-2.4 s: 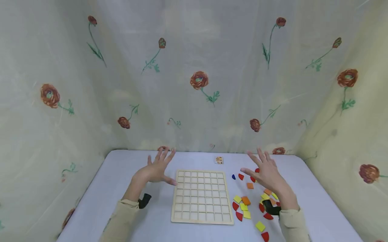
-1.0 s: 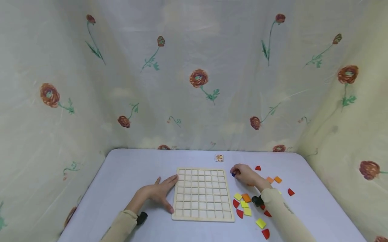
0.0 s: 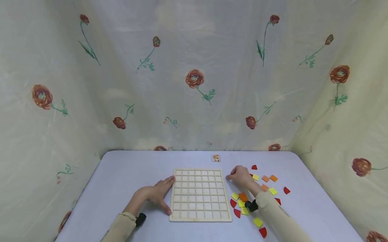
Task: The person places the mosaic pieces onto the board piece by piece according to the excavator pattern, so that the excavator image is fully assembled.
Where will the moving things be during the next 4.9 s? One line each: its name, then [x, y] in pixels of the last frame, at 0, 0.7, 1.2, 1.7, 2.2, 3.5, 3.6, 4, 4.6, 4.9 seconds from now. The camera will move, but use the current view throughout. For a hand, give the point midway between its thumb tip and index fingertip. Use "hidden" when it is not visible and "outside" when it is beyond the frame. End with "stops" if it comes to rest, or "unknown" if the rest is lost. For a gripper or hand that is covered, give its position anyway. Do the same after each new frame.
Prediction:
blue semicircle piece: hidden hidden hidden [231, 175] [231, 177] [220, 184] stops
right hand: [231, 173] [231, 172] [230, 171] [231, 173] [231, 173] [221, 181] stops

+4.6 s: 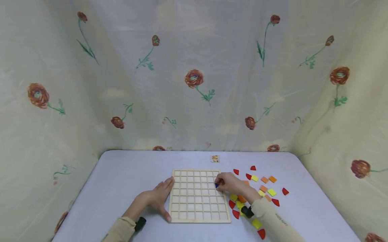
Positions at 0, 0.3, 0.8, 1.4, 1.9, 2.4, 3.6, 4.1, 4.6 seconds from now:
yellow square piece: [233, 197] [233, 197] [233, 197] [233, 197] [233, 197] [233, 197] [224, 187] [221, 187] [220, 187]
right hand: [218, 182] [218, 181] [218, 177] [227, 179] [242, 193] [240, 192] [225, 183] [222, 182] [221, 182]

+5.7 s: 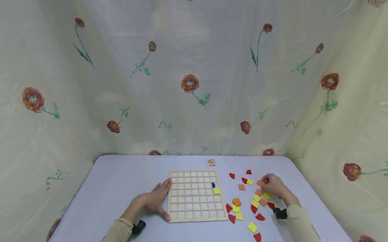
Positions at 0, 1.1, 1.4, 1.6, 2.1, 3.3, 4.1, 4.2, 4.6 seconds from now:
light orange square piece: [261, 183] [215, 182] [208, 184] stops
bright orange square piece: [267, 183] [267, 183] [267, 183] [267, 183] [267, 183] [267, 182] [239, 181] [228, 183] [211, 190]
right hand: [261, 180] [217, 179] [210, 180] [210, 180] [214, 178] [267, 180] [239, 178] [230, 180] [213, 186]

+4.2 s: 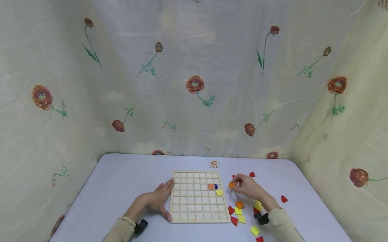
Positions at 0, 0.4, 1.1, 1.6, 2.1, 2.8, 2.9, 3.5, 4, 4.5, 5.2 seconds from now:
bright orange square piece: [232, 185] [214, 191] stops
light orange square piece: [244, 189] [244, 189] [244, 189] [244, 189] [244, 189] [244, 189] [244, 189] [240, 189] [212, 191] [205, 192] [205, 193]
right hand: [233, 182] [216, 188] [214, 188] [213, 188] [214, 189] [241, 185] [243, 186] [239, 185] [214, 188] [207, 188] [219, 185]

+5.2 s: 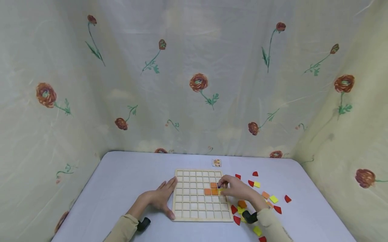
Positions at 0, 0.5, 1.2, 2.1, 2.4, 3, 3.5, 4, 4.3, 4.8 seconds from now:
light orange square piece: [266, 195] [263, 193] [261, 191] [202, 192] stops
light orange square piece: [269, 205] [269, 205] [269, 205] [269, 205] [269, 205] [269, 205] [269, 205] [269, 205] [269, 205] [249, 193]
right hand: [222, 184] [260, 187] [259, 188] [206, 188] [204, 187] [206, 186] [246, 194] [267, 201] [268, 200] [247, 189]

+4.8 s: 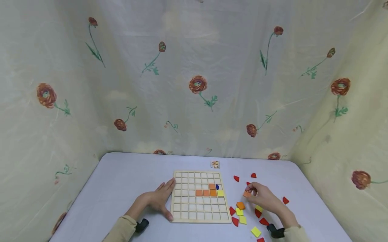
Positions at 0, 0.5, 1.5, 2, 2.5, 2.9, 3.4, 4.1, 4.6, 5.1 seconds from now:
light orange square piece: [247, 194] [208, 186] [198, 186] stops
red quarter-circle piece: [236, 178] [236, 178] [236, 178] [236, 178] [236, 178] [236, 177] [235, 181] [235, 181] [214, 183] [205, 186]
right hand: [246, 190] [211, 183] [201, 182] [202, 181] [228, 171] [237, 175] [238, 176] [236, 178] [217, 179] [208, 182]

